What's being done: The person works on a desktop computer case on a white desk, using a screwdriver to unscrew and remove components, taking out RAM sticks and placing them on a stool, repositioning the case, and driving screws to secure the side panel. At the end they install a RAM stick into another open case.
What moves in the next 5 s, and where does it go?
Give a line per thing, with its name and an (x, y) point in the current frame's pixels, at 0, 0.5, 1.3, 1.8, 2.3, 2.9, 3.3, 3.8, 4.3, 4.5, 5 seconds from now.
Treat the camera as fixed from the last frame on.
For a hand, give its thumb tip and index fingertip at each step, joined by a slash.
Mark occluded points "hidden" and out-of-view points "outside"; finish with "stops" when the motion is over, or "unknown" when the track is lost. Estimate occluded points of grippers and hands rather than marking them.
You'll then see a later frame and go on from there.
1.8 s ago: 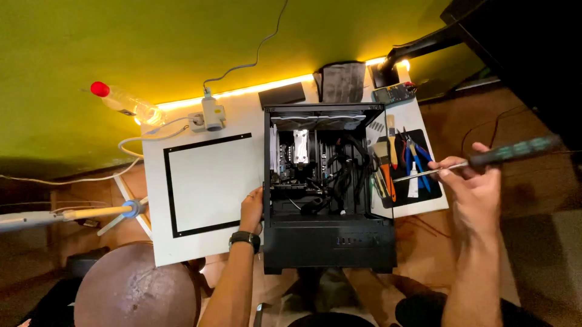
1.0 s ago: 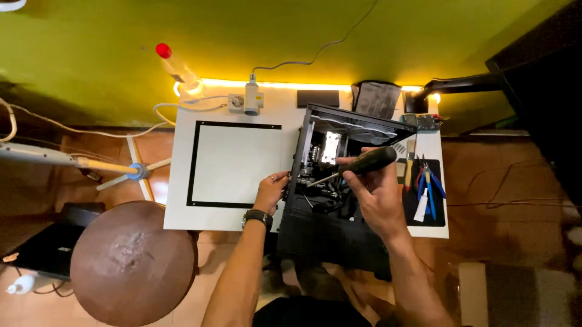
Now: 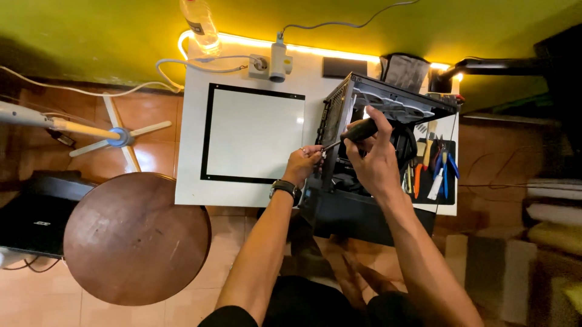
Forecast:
right hand: (352, 140)/(371, 107) (348, 141)/(367, 108) (352, 134)/(375, 109) (366, 132)/(369, 111) (364, 134)/(358, 118) (352, 133)/(351, 118) (367, 130)/(362, 111) (365, 128)/(354, 114) (346, 128)/(351, 112) (355, 125)/(355, 105) (362, 126)/(357, 107)

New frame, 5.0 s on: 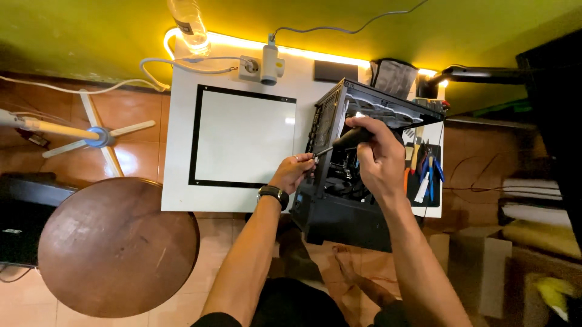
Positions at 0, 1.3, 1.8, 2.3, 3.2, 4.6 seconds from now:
right hand: (360, 137)/(356, 118) (351, 130)/(350, 111) (352, 130)/(349, 111) (337, 135)/(342, 114) (344, 132)/(351, 115) (351, 133)/(347, 118)

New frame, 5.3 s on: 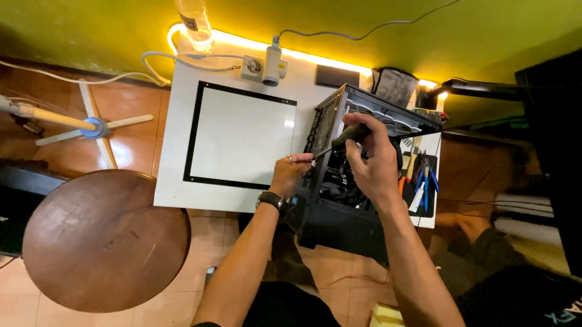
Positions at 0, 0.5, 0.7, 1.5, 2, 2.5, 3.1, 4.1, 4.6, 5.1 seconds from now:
black-handled screwdriver: (341, 141) (339, 142) (340, 141) (387, 172) (361, 161) (377, 165) (481, 250) (410, 264) hidden hidden
black desktop computer case: (358, 173) (358, 173) (358, 173) (358, 173) (358, 173) (358, 173) (370, 183) (362, 183) (365, 185) (365, 174)
left hand: (309, 166)/(310, 156) (310, 166)/(313, 156) (309, 159)/(313, 154) (316, 147)/(317, 148) (343, 148)/(340, 151) (360, 156)/(359, 156) (377, 160)/(354, 141) (350, 167)/(340, 151) (349, 163)/(337, 149) (340, 156)/(325, 145)
right hand: (349, 140)/(358, 114) (355, 138)/(352, 117) (349, 140)/(354, 116) (419, 130)/(413, 121) (339, 156)/(342, 149) (364, 161)/(363, 154) (476, 203)/(473, 201) (402, 223)/(401, 224) (436, 151)/(432, 152) (426, 123)/(421, 125)

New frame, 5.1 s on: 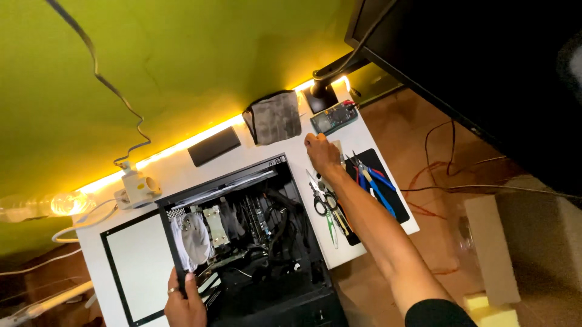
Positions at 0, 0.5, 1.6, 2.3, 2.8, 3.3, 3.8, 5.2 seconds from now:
black-handled screwdriver: hidden hidden (276, 289) (295, 250) (348, 186) (354, 182) (350, 193) (350, 193)
left hand: (187, 275)/(177, 266) (189, 273)/(177, 265) (156, 291)/(167, 276) (177, 295)/(178, 284) (185, 262)/(184, 255) (343, 201)/(342, 194) (322, 215)/(325, 208) (186, 279)/(187, 274)
right hand: (310, 142)/(309, 145) (311, 147)/(307, 144) (185, 266)/(192, 246) (238, 236)/(246, 196) (333, 186)/(346, 175) (356, 190)/(367, 178) (353, 190)/(358, 181) (231, 257)/(234, 252)

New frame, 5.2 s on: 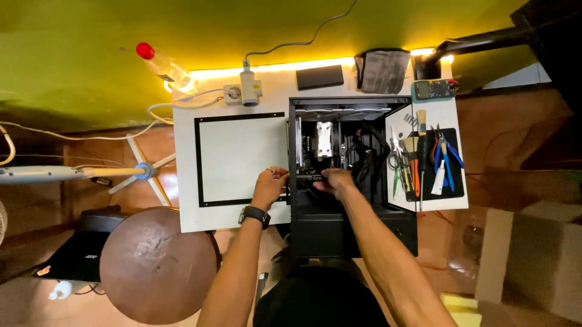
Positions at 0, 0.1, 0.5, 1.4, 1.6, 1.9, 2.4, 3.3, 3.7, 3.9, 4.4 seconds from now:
green expansion card with black heatsink: (311, 177) (310, 177) (306, 179) (308, 177) (307, 178) (311, 176) (312, 180) (348, 178) (366, 184) (367, 189) (354, 196)
left hand: (292, 174)/(288, 173) (294, 174)/(289, 173) (291, 177)/(288, 177) (286, 181)/(287, 176) (288, 184)/(287, 175) (288, 184)/(287, 175) (288, 182)/(290, 180) (332, 194)/(326, 186) (345, 205)/(339, 187) (347, 213)/(343, 194) (349, 229)/(344, 206)
right hand: (324, 173)/(323, 171) (323, 173)/(322, 173) (308, 178)/(308, 177) (315, 174)/(318, 176) (317, 173)/(318, 175) (323, 170)/(319, 172) (325, 174)/(320, 175) (363, 185)/(362, 175) (382, 193)/(382, 177) (384, 198)/(385, 179) (369, 203)/(375, 189)

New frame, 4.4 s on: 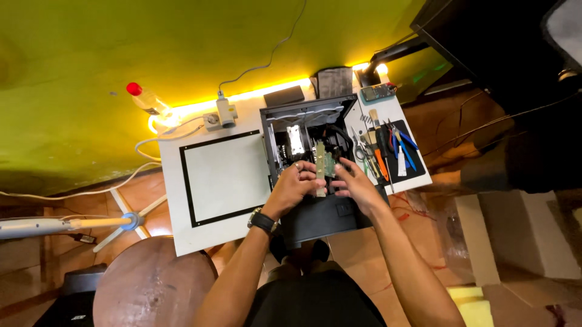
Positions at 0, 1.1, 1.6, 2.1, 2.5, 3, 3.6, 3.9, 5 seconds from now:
green expansion card with black heatsink: (325, 166) (274, 174) (171, 252) (158, 292) (161, 292) (147, 288) stops
left hand: (323, 183)/(317, 170) (250, 192)/(233, 186) (132, 288)/(131, 282) outside/(123, 326) (129, 325)/(128, 323) (131, 314)/(122, 317) (140, 316)/(127, 322) (139, 312)/(143, 310) (289, 159)/(279, 148)
right hand: (337, 165)/(342, 159) (280, 178)/(280, 176) (151, 261)/(156, 246) (141, 294)/(142, 284) (142, 294)/(141, 286) (137, 293)/(127, 288) (148, 292)/(133, 283) (147, 280)/(155, 275) (355, 162)/(352, 150)

